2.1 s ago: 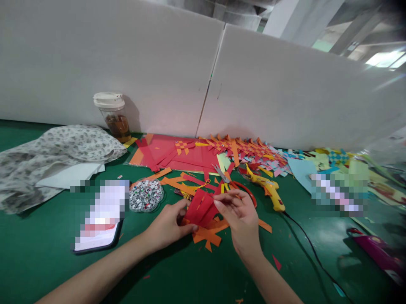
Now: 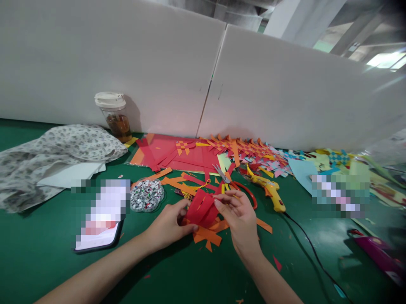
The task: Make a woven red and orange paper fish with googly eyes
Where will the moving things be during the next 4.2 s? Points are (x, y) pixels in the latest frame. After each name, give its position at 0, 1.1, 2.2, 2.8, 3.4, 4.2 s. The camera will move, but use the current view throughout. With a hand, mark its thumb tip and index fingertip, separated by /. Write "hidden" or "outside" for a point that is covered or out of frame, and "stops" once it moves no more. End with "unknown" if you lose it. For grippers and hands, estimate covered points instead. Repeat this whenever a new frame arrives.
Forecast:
red paper strip weave with orange cross strip: (202, 209) (202, 209) (198, 203) (195, 204) (195, 204) (199, 202)
left hand: (196, 227)/(195, 217) (197, 227)/(195, 217) (198, 221)/(195, 208) (196, 210)/(198, 203) (194, 205)/(194, 201) (195, 217)/(194, 199)
right hand: (218, 201)/(227, 195) (217, 202)/(226, 193) (207, 205)/(212, 195) (199, 214)/(201, 213) (197, 220)/(201, 208) (199, 215)/(205, 203)

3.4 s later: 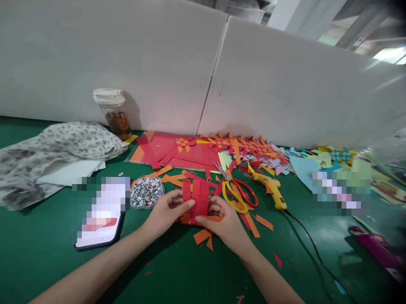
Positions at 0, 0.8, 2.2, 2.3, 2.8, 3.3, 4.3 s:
left hand: (195, 202)/(194, 199) (196, 214)/(194, 197) (198, 214)/(196, 199) (197, 213)/(195, 197) (195, 206)/(194, 192) (196, 206)/(193, 191) (194, 201)/(195, 196)
right hand: (197, 218)/(201, 206) (200, 212)/(206, 201) (202, 206)/(206, 202) (202, 207)/(206, 199) (197, 214)/(202, 197) (196, 215)/(201, 200) (204, 213)/(208, 200)

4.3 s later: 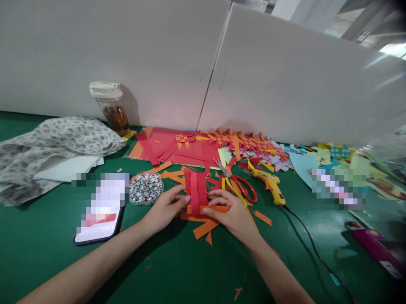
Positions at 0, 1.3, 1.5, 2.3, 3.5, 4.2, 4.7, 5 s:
red paper strip weave with orange cross strip: (196, 195) (196, 199) (196, 198) (203, 202) stops
left hand: (194, 197)/(195, 192) (196, 214)/(196, 194) (196, 215)/(196, 194) (197, 222)/(198, 199) stops
right hand: (204, 209)/(208, 196) (205, 211)/(208, 196) (205, 210)/(209, 195) (200, 212)/(206, 191) (200, 211)/(202, 198) (200, 210)/(200, 204) stops

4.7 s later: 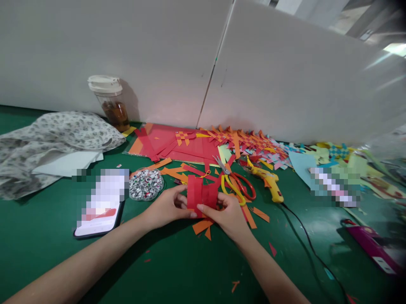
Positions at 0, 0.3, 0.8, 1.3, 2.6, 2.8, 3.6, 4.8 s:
left hand: (198, 218)/(199, 196) (197, 216)/(198, 195) (198, 210)/(201, 199) (197, 212)/(201, 202) stops
right hand: (199, 206)/(199, 199) (199, 207)/(199, 199) (200, 207)/(201, 198) (206, 202)/(206, 200) (205, 197)/(213, 204) (204, 202)/(207, 199) (206, 197)/(209, 197) (212, 192)/(214, 184)

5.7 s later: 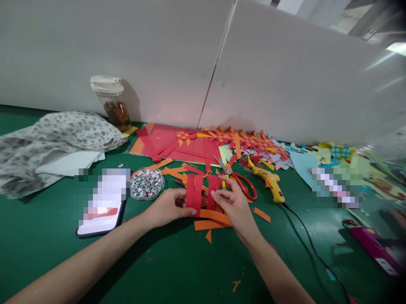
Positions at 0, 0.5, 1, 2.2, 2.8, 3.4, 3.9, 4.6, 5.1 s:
red paper strip weave with orange cross strip: (200, 196) (199, 196) (199, 197) (198, 195) (194, 191) (184, 181) (187, 182) (196, 194) (195, 195)
folded orange paper strip: (209, 225) (209, 225) (209, 225) (209, 225) (209, 225) (209, 225) (209, 219) (224, 180) (232, 180)
left hand: (198, 214)/(202, 202) (198, 213)/(202, 203) (198, 216)/(203, 201) (199, 217)/(202, 196) (198, 205)/(198, 191) (190, 189)/(188, 179) (192, 193)/(190, 181) (197, 208)/(197, 190) (199, 209)/(198, 190)
right hand: (213, 190)/(218, 178) (208, 207)/(209, 195) (204, 201)/(208, 196) (203, 200)/(207, 194) (201, 205)/(203, 195) (212, 205)/(219, 203) (213, 226)/(221, 222) (224, 188)/(224, 189) (230, 189)/(235, 191)

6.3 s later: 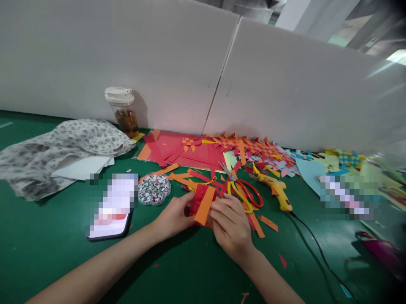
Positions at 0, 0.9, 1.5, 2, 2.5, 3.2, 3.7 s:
folded orange paper strip: (205, 206) (193, 236) (255, 198) (237, 198) (242, 202) (213, 196) (217, 179)
left hand: (202, 220)/(204, 205) (199, 217)/(199, 185) (204, 216)/(202, 191) (204, 217)/(201, 193) (204, 217)/(201, 192) (204, 217)/(201, 193) (203, 217)/(203, 197)
right hand: (214, 213)/(206, 216) (203, 241)/(196, 248) (254, 202)/(244, 199) (234, 204)/(227, 202) (236, 212)/(226, 210) (214, 197)/(215, 200) (214, 195)/(214, 199)

